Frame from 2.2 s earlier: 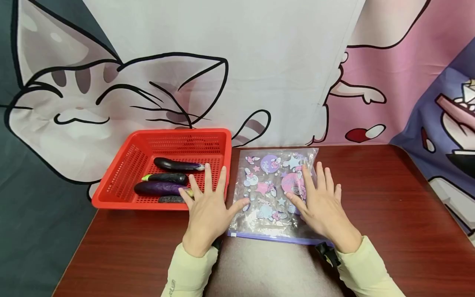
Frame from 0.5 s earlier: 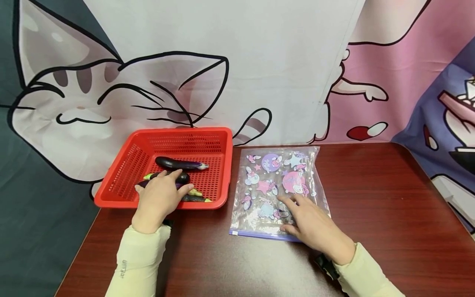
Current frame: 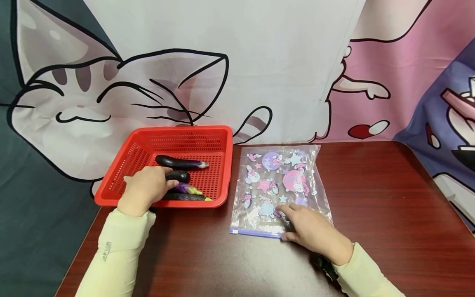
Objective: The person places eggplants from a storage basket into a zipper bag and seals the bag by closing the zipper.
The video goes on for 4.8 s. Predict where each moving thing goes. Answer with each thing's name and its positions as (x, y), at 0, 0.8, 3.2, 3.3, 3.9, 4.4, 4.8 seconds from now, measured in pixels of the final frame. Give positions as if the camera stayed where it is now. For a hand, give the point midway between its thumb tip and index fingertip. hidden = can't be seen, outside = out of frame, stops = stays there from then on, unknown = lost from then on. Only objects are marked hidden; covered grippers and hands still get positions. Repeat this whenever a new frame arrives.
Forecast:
large purple eggplant: (175, 188) (170, 187) hidden (169, 179) (171, 176) (178, 180) (187, 187)
right hand: (279, 224) (284, 235) (289, 223) (289, 223) (290, 229) stops

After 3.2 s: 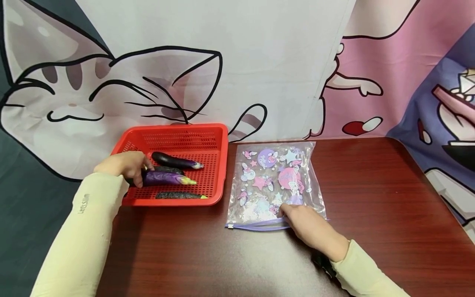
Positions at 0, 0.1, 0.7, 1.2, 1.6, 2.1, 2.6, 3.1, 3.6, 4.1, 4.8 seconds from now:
large purple eggplant: hidden (164, 178) (166, 175) (173, 179) (182, 186) (195, 196) (208, 205) (221, 218) (235, 225) (244, 226) (250, 225)

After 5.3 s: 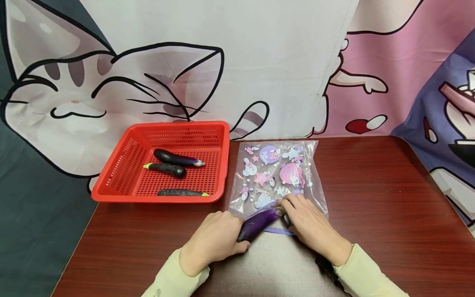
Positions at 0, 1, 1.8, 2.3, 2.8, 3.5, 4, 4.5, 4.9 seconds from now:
large purple eggplant: (259, 221) (271, 215) (276, 209) (279, 207) (283, 204) (285, 203) (287, 201) (290, 198) (291, 195)
left hand: (241, 242) (258, 236) (267, 225) (271, 222) (277, 221) (275, 226) (273, 223) (280, 218) (280, 211)
right hand: (285, 215) (283, 211) (286, 210) (287, 209) (286, 209) stops

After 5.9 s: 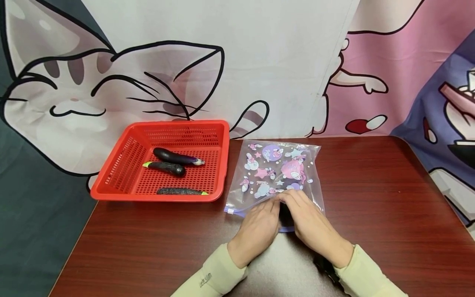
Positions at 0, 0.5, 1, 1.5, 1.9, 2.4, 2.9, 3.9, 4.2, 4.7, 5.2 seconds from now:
left hand: (278, 210) (274, 225) (262, 223) (242, 204) (222, 186) (203, 160) (181, 146) (159, 150) (153, 157) (150, 164) (150, 170)

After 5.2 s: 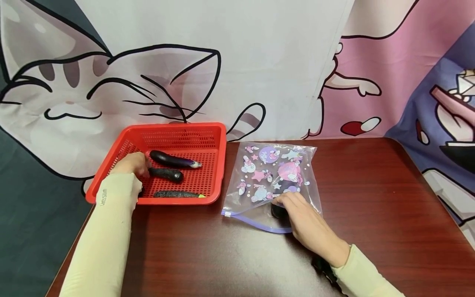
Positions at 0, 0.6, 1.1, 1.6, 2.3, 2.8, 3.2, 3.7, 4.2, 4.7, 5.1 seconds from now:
dark vegetable with bright green stem: (163, 173) (168, 175) (168, 175) (165, 171) (168, 161) (170, 158) (173, 162) (182, 166) (189, 175) (198, 185) (210, 194)
left hand: (147, 173) (149, 181) (149, 180) (146, 176) (148, 172) (151, 173) (157, 178) (163, 184) (169, 190) (177, 198) (187, 205)

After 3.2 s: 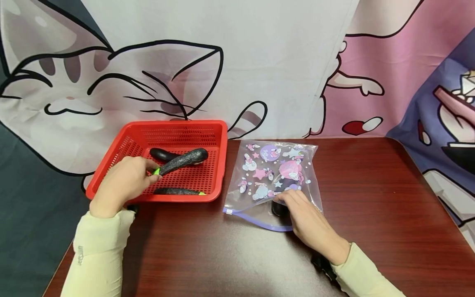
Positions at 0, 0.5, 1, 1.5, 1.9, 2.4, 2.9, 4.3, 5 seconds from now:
dark vegetable with bright green stem: (180, 161) (188, 165) (195, 173) (203, 181) (213, 191) (224, 205) (234, 214) (252, 215) (257, 211)
left hand: (158, 175) (164, 182) (170, 187) (178, 195) (188, 203) (200, 218) (209, 227) (222, 239) (232, 237)

